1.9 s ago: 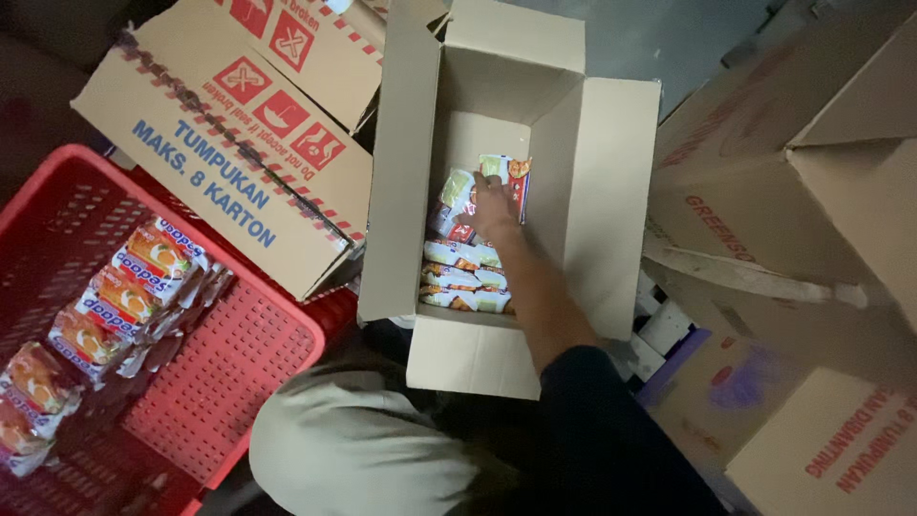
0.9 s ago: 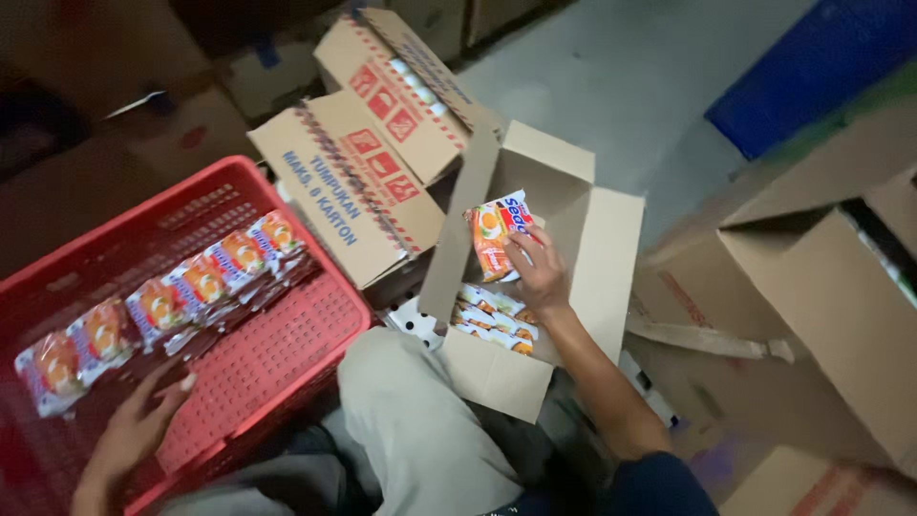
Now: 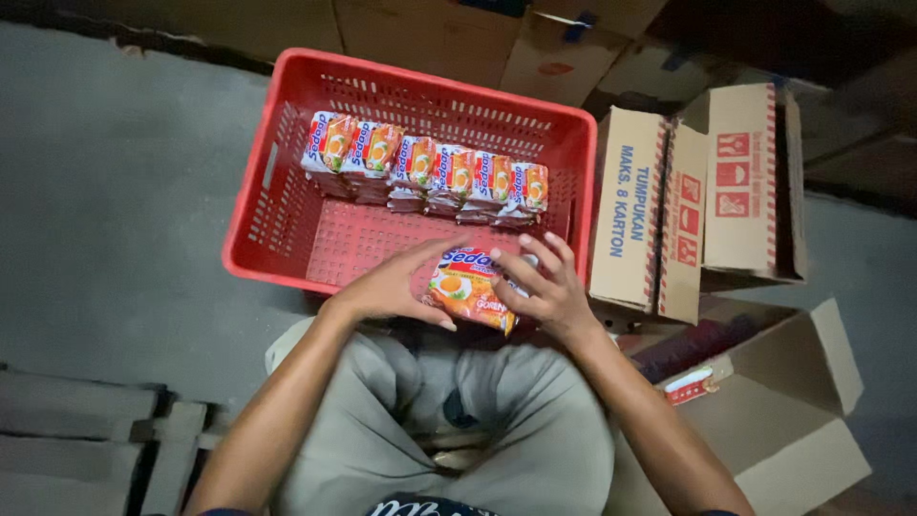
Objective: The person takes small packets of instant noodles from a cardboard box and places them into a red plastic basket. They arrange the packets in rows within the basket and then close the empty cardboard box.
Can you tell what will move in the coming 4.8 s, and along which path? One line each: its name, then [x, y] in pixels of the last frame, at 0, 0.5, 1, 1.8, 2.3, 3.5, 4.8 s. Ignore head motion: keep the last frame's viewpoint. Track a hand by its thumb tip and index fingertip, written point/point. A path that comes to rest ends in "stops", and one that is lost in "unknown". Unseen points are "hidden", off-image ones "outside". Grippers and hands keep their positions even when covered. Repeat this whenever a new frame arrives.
orange and white Sedaap noodle packet: [470, 290] [450, 237] [411, 164] stops
left hand: [453, 338]/[470, 243] [450, 268]/[448, 222] [434, 193]/[415, 169] [436, 175]/[419, 143] [440, 172]/[428, 136] [421, 152]/[378, 126] [419, 156]/[360, 134]
right hand: [497, 286]/[493, 290] [480, 249]/[469, 217] [467, 233]/[467, 208] [456, 245]/[455, 218] [459, 247]/[457, 220] [458, 258]/[459, 226] [465, 254]/[465, 228]

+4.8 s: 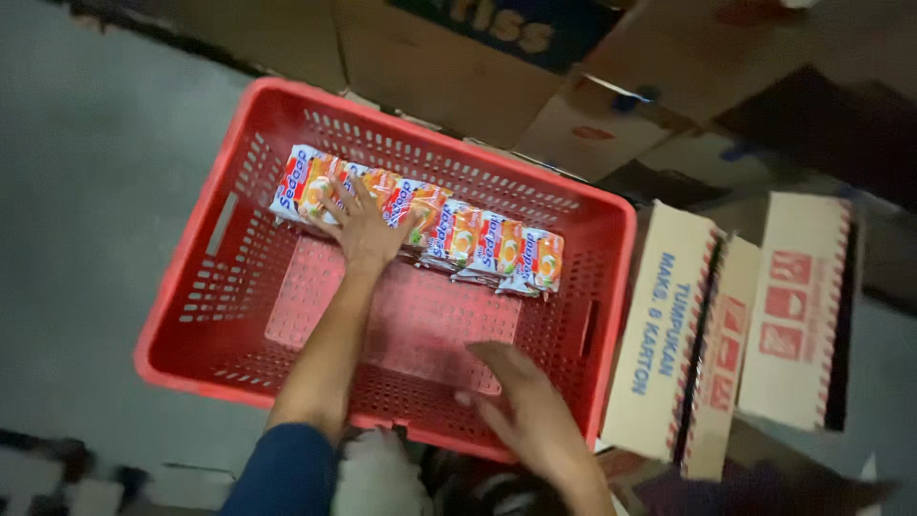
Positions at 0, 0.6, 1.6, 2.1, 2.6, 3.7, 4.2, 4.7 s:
orange and white Sedaap noodle packet: hidden outside [672, 425] outside outside [497, 386] [486, 274] [478, 257]
left hand: [420, 218]/[351, 181] [497, 381]/[494, 330] [456, 502]/outside [525, 474]/[517, 429] [551, 500]/[548, 448] [525, 437]/[483, 371] [509, 316]/[491, 276] [498, 296]/[495, 258]
right hand: [462, 403]/[466, 358] outside [628, 458]/[656, 401] outside outside [508, 448]/[513, 390] [558, 441]/[556, 404] [516, 444]/[518, 408]

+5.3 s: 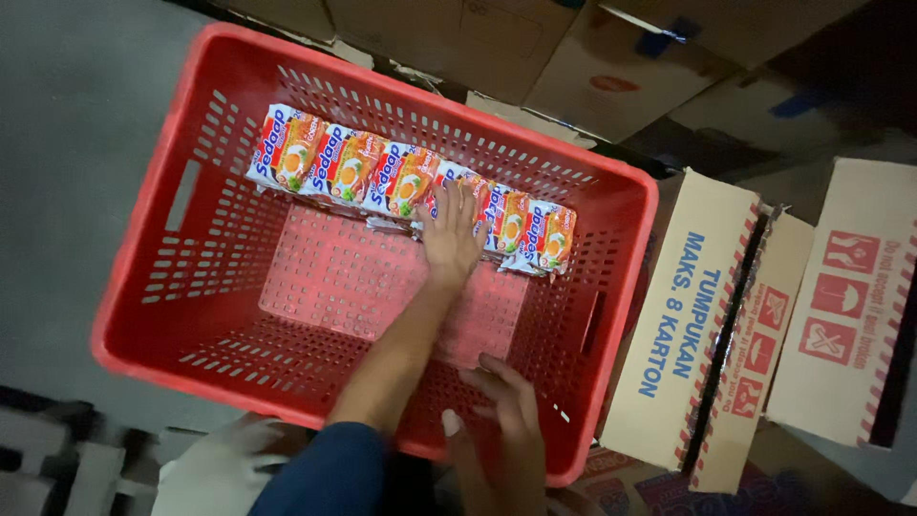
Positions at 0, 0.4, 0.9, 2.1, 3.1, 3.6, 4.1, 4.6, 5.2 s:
orange and white Sedaap noodle packet: outside outside outside outside outside outside outside [474, 436] [507, 255]
left hand: [489, 229]/[467, 189] [485, 226]/[474, 181] [482, 222]/[468, 180] [514, 428]/[507, 397] [530, 441]/[512, 411] [527, 443]/[516, 409] outside/[529, 452] outside/[477, 402] [537, 291]/[500, 243]
right hand: [453, 423]/[465, 382] [445, 429]/[456, 382] [455, 433]/[466, 384] outside outside outside outside [485, 476]/[488, 439] [538, 369]/[563, 332]

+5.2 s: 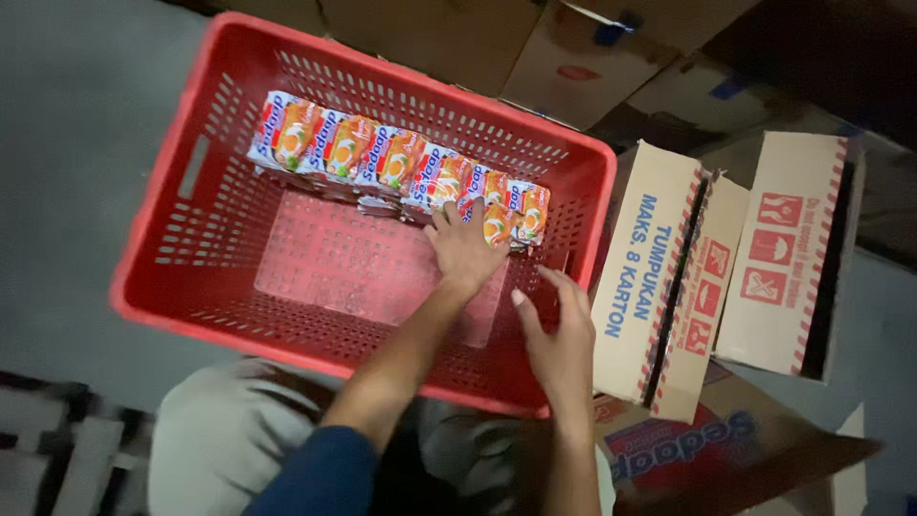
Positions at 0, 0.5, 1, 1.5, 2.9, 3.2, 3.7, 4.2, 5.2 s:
orange and white Sedaap noodle packet: [489, 219] [490, 192] stops
orange and white Sedaap noodle packet: hidden hidden hidden hidden outside [676, 509] [671, 511] outside [510, 401]
left hand: [517, 248]/[482, 207] [514, 209]/[481, 184] [512, 201]/[498, 172] [526, 214]/[503, 177] [520, 392]/[497, 364] [521, 395]/[501, 368] [522, 404]/[502, 376] [507, 422]/[507, 386] [480, 481]/[532, 372]
right hand: [517, 298]/[538, 268] [515, 313]/[538, 282] [526, 321]/[549, 288] [524, 323]/[541, 289] outside outside/[689, 509] [662, 515]/[674, 510] outside [542, 409]/[534, 404]

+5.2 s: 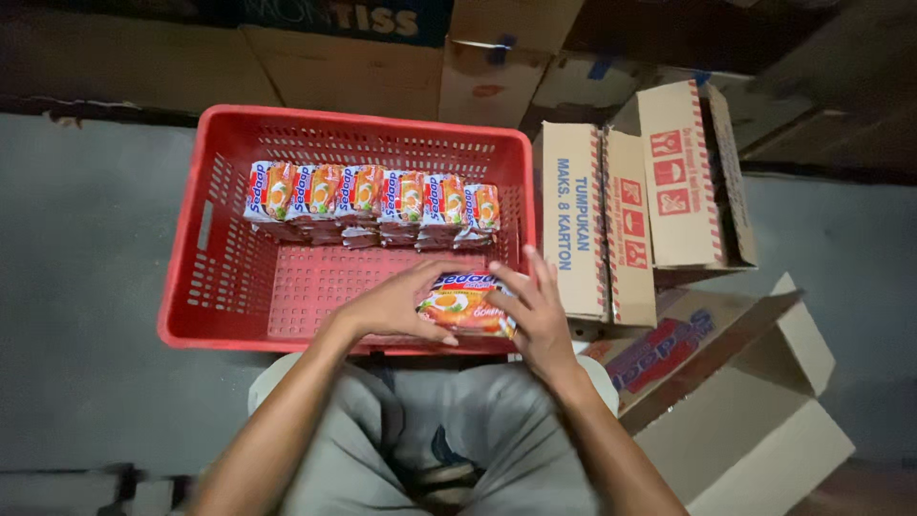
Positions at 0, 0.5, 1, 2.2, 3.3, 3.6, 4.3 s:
orange and white Sedaap noodle packet: [468, 304] [465, 238] [483, 198] [483, 204] stops
left hand: [457, 356]/[476, 275] [472, 261]/[452, 233] [507, 226]/[479, 205] [501, 236]/[491, 203] [466, 228]/[497, 202] [480, 235]/[494, 204] [490, 218]/[476, 191]
right hand: [499, 312]/[488, 303] [505, 252]/[522, 230] [507, 237]/[523, 218] [493, 252]/[500, 236] [473, 272]/[475, 250] [468, 276]/[472, 255] [457, 291]/[457, 269]

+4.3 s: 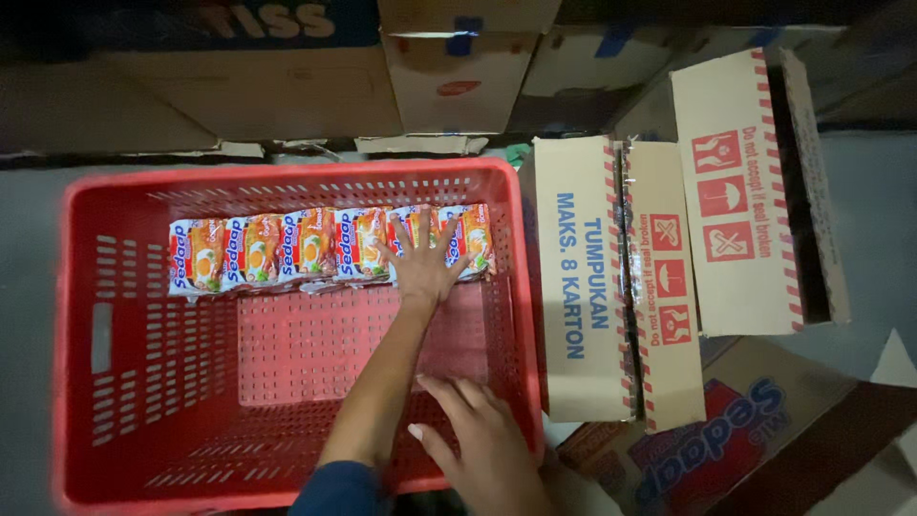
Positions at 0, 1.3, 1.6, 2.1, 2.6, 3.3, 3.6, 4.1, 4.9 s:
open brown cardboard box: [752, 444] [752, 444] [752, 444] [752, 444] [729, 466] [716, 441] [704, 450] [706, 444] [716, 423]
orange and white Sedaap noodle packet: hidden outside outside outside outside outside outside [729, 508] [729, 508]
orange and white Sedaap noodle packet: hidden outside outside [649, 513] [643, 506] [616, 449] [625, 446] [639, 442] [625, 417]
left hand: [475, 261]/[455, 221] [435, 452]/[428, 419] [447, 476]/[416, 442] [462, 486]/[435, 455] [456, 464]/[405, 443] [450, 473]/[428, 447] [448, 469]/[431, 453] stops
right hand: [418, 433]/[420, 388] outside outside outside/[638, 492] [631, 506]/[636, 484] [634, 432]/[654, 397] [637, 413]/[670, 405] [634, 399]/[677, 392] [634, 396]/[676, 383]

